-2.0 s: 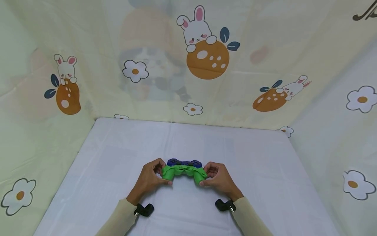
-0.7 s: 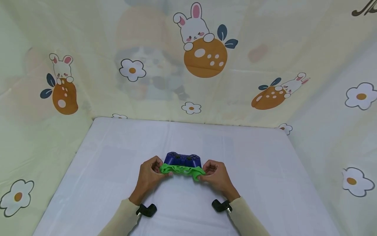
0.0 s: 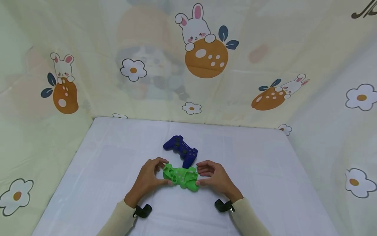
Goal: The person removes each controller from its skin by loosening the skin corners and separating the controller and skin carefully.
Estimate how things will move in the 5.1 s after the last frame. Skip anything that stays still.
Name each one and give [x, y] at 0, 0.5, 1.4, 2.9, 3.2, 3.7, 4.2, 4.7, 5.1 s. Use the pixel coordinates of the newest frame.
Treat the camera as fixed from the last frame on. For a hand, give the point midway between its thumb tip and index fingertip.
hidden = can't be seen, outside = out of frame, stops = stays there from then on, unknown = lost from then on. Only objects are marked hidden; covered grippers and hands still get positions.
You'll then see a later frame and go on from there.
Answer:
green silicone controller skin: [181, 176] [181, 177] [181, 177] [181, 177] [181, 177] [175, 177] [174, 178] [173, 178] [177, 178]
left hand: [177, 170] [173, 146] [178, 143] [173, 149] [169, 160] [171, 169] [171, 171] [168, 175] [167, 177]
right hand: [202, 171] [202, 157] [199, 153] [203, 148] [187, 158] [174, 170] [176, 169] [176, 168] [183, 164]

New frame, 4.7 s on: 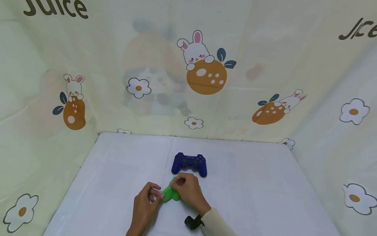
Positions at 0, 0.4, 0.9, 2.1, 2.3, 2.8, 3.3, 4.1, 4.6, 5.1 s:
green silicone controller skin: [176, 192] [180, 192] [180, 192] [179, 190] [178, 189] [178, 190] [180, 190] [182, 190] [182, 190] [181, 186]
left hand: [170, 189] [169, 191] [170, 191] [199, 200] [205, 201] [203, 201] [201, 200] [177, 184] [174, 183] [171, 181]
right hand: [178, 182] [186, 177] [185, 179] [202, 179] [200, 181] [200, 180] [201, 177] [203, 186] [205, 183] [204, 182]

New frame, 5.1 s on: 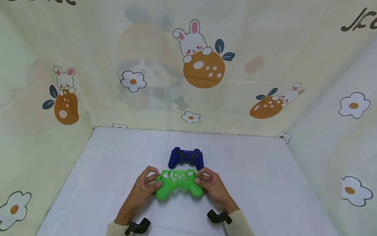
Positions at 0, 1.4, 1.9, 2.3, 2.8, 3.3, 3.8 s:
green silicone controller skin: [178, 182] [143, 150] [143, 156] stops
left hand: [168, 177] [139, 147] [140, 152] stops
right hand: [201, 177] [165, 152] [164, 156] stops

